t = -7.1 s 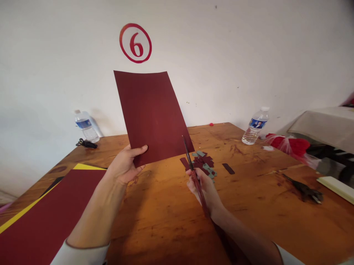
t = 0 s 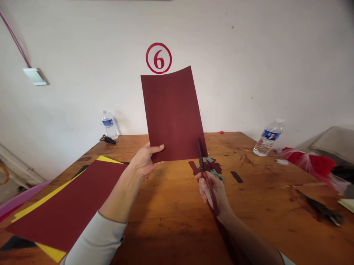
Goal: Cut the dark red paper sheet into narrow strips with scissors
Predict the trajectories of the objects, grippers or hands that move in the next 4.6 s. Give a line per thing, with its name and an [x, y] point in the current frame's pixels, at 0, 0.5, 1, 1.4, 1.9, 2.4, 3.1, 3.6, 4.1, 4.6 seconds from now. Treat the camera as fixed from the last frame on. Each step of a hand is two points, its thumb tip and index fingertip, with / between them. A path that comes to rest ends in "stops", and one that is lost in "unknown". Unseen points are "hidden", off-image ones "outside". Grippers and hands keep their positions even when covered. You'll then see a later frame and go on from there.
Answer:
dark red paper sheet: [174, 116] [174, 116] [176, 117] [177, 118] [177, 116] [177, 116] [179, 117] [179, 118] stops

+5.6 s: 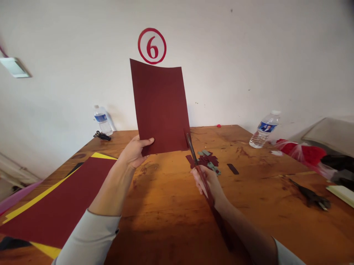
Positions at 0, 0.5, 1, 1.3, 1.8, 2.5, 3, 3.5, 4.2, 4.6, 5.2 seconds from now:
dark red paper sheet: [160, 109] [172, 115] [177, 127] [182, 127] [184, 125] [184, 123] [184, 122] [184, 123] [185, 124] [185, 125] [187, 127]
red-handled scissors: [195, 160] [196, 163] [201, 162] [203, 161] [206, 161] [206, 160] [207, 160] stops
left hand: [156, 140]/[155, 133] [163, 144]/[163, 138] [168, 150]/[169, 142] [172, 152]/[174, 145] [174, 153]/[177, 144] [173, 153]/[176, 145] [173, 153]/[176, 144] [173, 153]/[177, 144] [173, 153]/[178, 144] [173, 153]/[178, 144] [175, 155]/[177, 147]

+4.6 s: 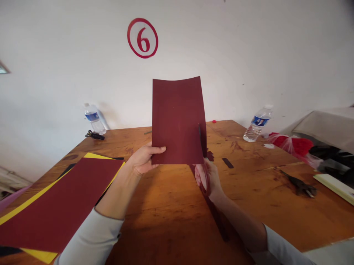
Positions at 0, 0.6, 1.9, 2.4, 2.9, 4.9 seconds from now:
dark red paper sheet: [179, 121] [181, 123] [182, 124] [182, 124] [181, 124] [172, 136]
left hand: [167, 150]/[172, 141] [170, 151]/[172, 143] [170, 152]/[173, 144] [169, 152]/[174, 143] [169, 152]/[174, 143] [167, 165]/[168, 156]

